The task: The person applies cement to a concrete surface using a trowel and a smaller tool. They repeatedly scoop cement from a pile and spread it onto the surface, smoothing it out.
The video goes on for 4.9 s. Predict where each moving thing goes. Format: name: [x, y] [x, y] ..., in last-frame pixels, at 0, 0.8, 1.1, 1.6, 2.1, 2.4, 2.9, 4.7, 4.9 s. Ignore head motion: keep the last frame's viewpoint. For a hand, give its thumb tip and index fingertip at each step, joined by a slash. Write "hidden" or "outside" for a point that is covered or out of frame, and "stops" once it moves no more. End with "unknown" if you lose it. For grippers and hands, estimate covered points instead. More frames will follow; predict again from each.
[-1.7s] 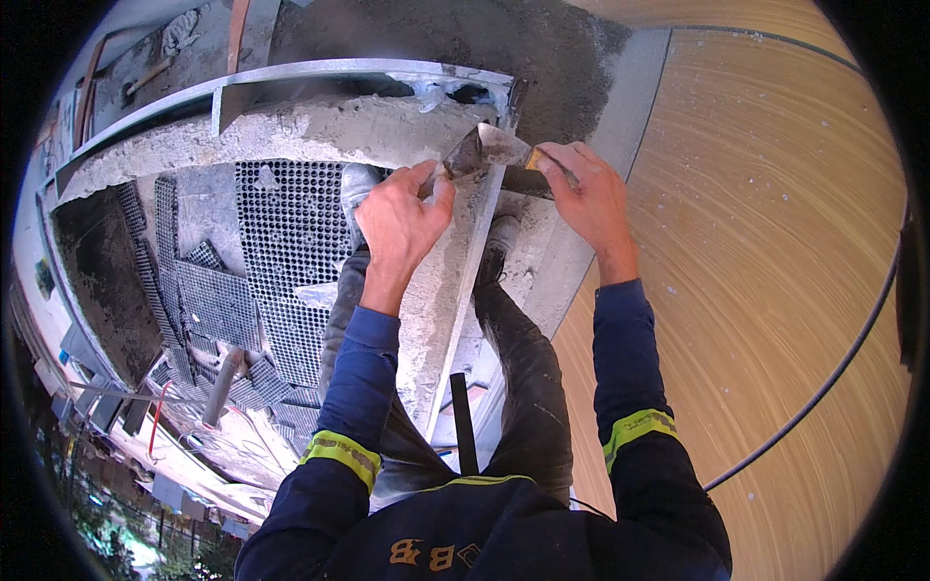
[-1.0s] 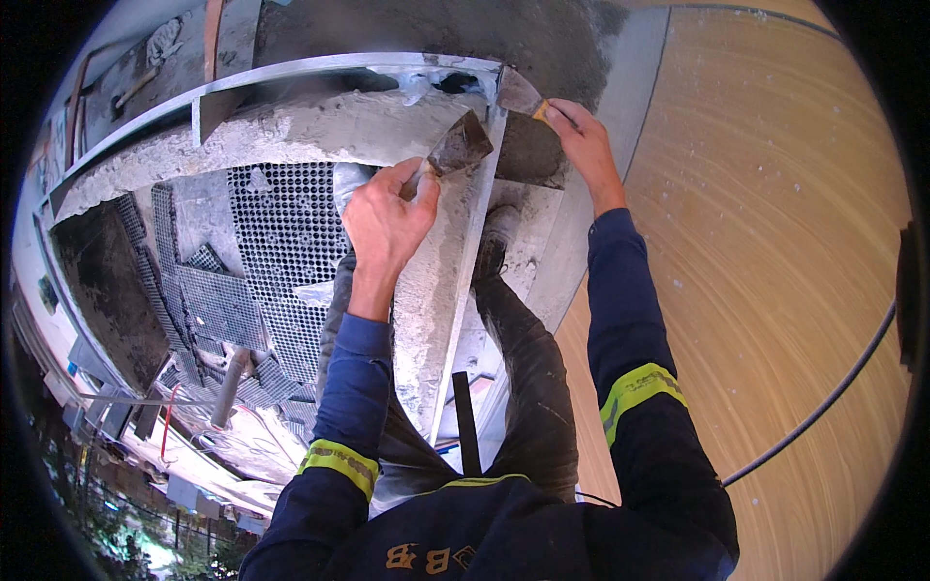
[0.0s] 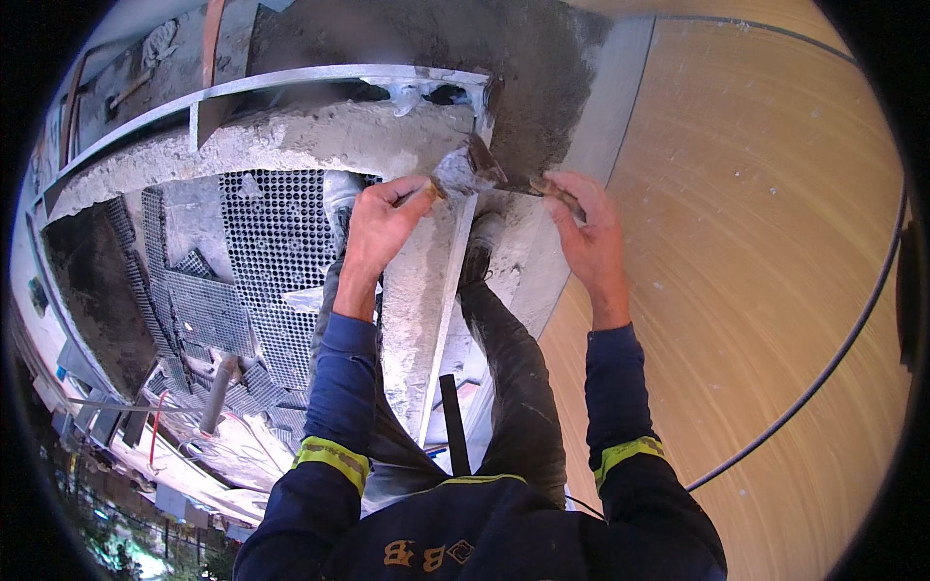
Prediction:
wide putty knife with pale handle: [443, 183] [415, 176] [408, 175] [406, 168] [413, 160] [417, 158] [417, 160] [442, 160] [422, 146]
small putty knife with yellow handle: [535, 186] [528, 89] [550, 98] [531, 104] [535, 87] [536, 86] [539, 86] [561, 140] [521, 145]
left hand: [427, 194]/[428, 187] [398, 192]/[411, 180] [393, 192]/[406, 180] [390, 183]/[404, 175] [397, 174]/[409, 165] [399, 172]/[412, 164] [401, 172]/[414, 165] [420, 170]/[438, 158] [406, 158]/[421, 143]
right hand: [552, 200]/[554, 176] [551, 108]/[535, 82] [568, 115]/[560, 93] [558, 96]/[545, 89] [561, 83]/[544, 70] [562, 77]/[550, 70] [562, 78]/[553, 71] [577, 155]/[573, 146] [533, 158]/[532, 151]

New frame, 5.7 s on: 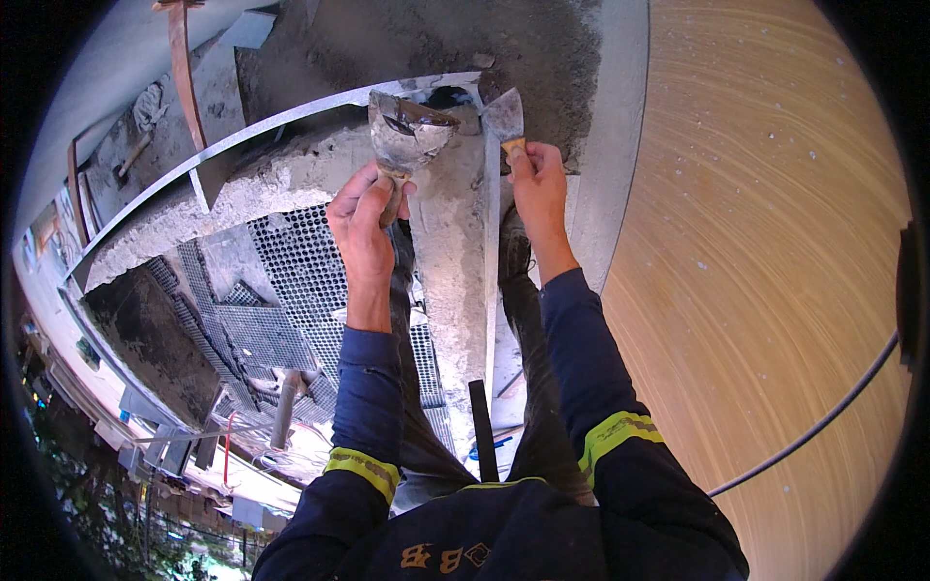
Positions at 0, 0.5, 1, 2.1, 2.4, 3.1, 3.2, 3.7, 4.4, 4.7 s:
wide putty knife with pale handle: [398, 161] [456, 186] [448, 157] [446, 157] [446, 158] [447, 158] [451, 157] [455, 156] [438, 140] [389, 87]
small putty knife with yellow handle: [513, 141] [537, 197] [535, 124] [497, 108] [497, 107] [492, 115] [492, 117] [542, 156] [557, 145] [589, 147]
left hand: [380, 183]/[394, 159] [434, 191]/[449, 184] [432, 162]/[450, 154] [433, 162]/[449, 152] [433, 163]/[449, 151] [434, 163]/[448, 158] [437, 162]/[452, 156] [440, 159]/[454, 154] [423, 150]/[441, 142] [375, 105]/[393, 90]
right hand: [516, 152]/[523, 149] [561, 199]/[548, 185] [546, 124]/[536, 120] [505, 103]/[496, 104] [505, 102]/[494, 103] [500, 110]/[491, 116] [500, 113]/[491, 119] [545, 145]/[536, 152] [563, 152]/[558, 151] [593, 163]/[587, 157]

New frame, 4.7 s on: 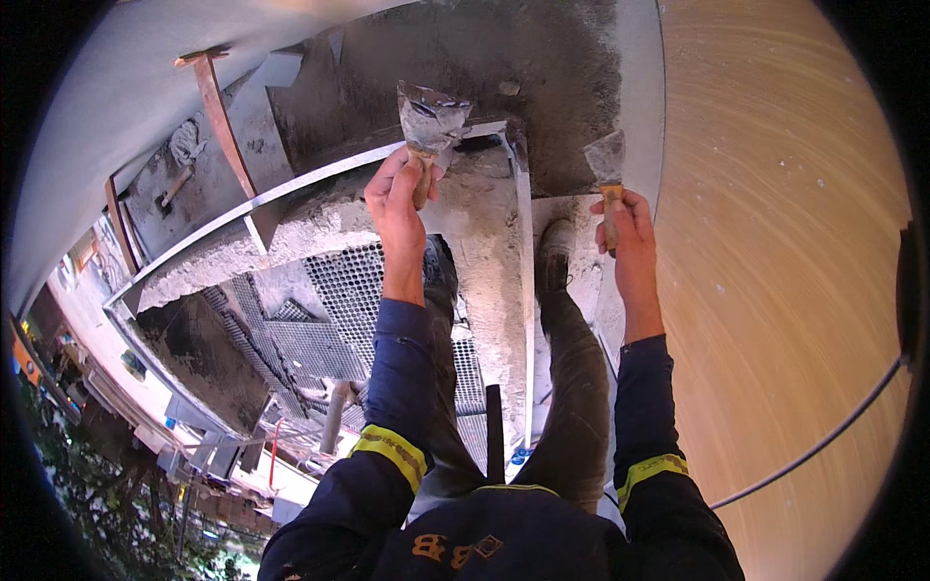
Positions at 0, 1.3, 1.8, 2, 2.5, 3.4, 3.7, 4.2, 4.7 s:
wide putty knife with pale handle: [424, 145] [544, 199] [607, 193] [601, 186] [596, 178] stops
small putty knife with yellow handle: [610, 184] [541, 246] [443, 108] [434, 90] [448, 71] [454, 102] [458, 102] [449, 106] [434, 113]
left hand: [413, 165]/[428, 146] [537, 253]/[546, 261] [438, 107]/[432, 115] [433, 72]/[421, 71] [438, 72]/[432, 68] [472, 91]/[453, 91] [475, 91]/[459, 91] [466, 98]/[458, 95] [433, 100]/[450, 101]
right hand: [614, 201]/[610, 193] [550, 241]/[520, 219] [611, 201]/[589, 182] [604, 194]/[589, 178] [599, 189]/[581, 180] stops

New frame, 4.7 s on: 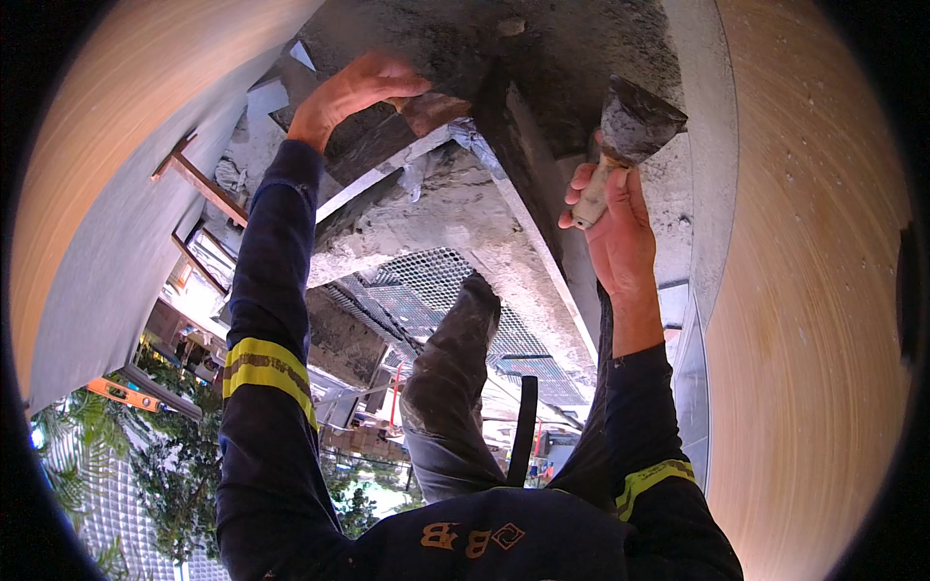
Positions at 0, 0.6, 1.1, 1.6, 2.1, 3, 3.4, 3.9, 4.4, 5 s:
wide putty knife with pale handle: [616, 155] [616, 152] [653, 236] [668, 474] [619, 513] hidden outside outside outside outside
small putty knife with yellow handle: [407, 106] [409, 100] [304, 233] [364, 489] outside outside outside hidden hidden outside
left hand: [400, 91]/[421, 84] [392, 92]/[417, 86] [287, 244]/[299, 231] [347, 502]/[372, 484] outside/[360, 573] outside outside outside outside outside
right hand: [623, 173]/[596, 152] [619, 169]/[591, 154] [658, 260]/[634, 244] [660, 486]/[653, 472] [609, 524]/[602, 517] unknown

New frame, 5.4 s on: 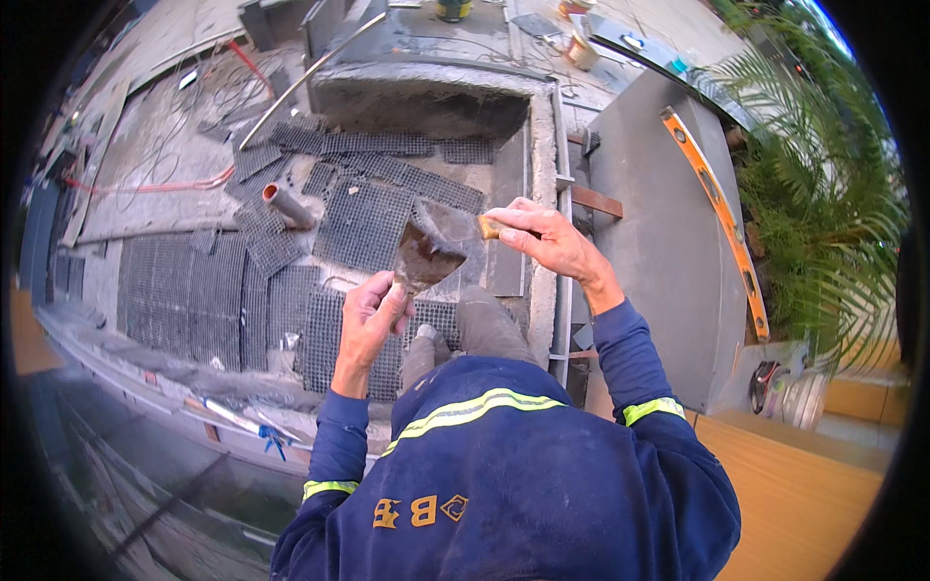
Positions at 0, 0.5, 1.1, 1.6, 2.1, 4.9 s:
wide putty knife with pale handle: [413, 276] [408, 176] [463, 84] [434, 52] [439, 34] hidden
small putty knife with yellow handle: [480, 227] [486, 178] [484, 92] [481, 41] [481, 33] [541, 72]
left hand: [401, 281]/[408, 295] [412, 191]/[412, 182] [462, 97]/[462, 94] [425, 57]/[430, 58] [432, 30]/[441, 36] unknown
right hand: [509, 233]/[494, 213] [492, 186]/[491, 181] [487, 97]/[488, 94] [480, 49]/[487, 40] [487, 42]/[487, 30] [542, 71]/[546, 78]

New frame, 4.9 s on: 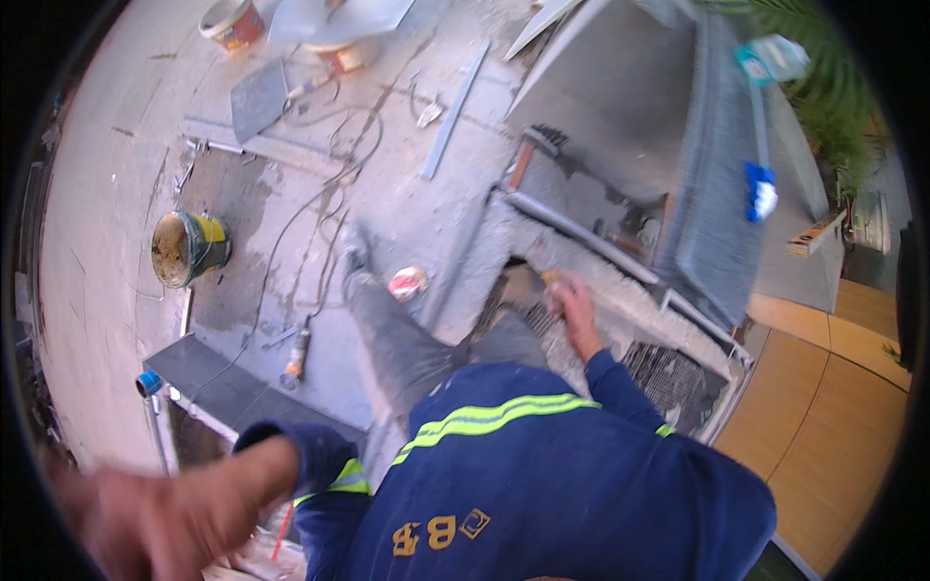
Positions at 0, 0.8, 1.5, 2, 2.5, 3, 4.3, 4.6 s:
wide putty knife with pale handle: hidden [300, 3] [443, 36] [380, 85] [450, 117] [461, 117] [458, 103] [457, 101]
small putty knife with yellow handle: [545, 279] [506, 238] [461, 55] [409, 91] [460, 209] [448, 208] [468, 206] [470, 202]
right hand: [556, 288]/[557, 273] [509, 245]/[506, 244] [456, 59]/[455, 64] [404, 101]/[418, 90] [447, 210]/[458, 217] [442, 209]/[453, 212] [458, 208]/[461, 214] [459, 208]/[465, 212]

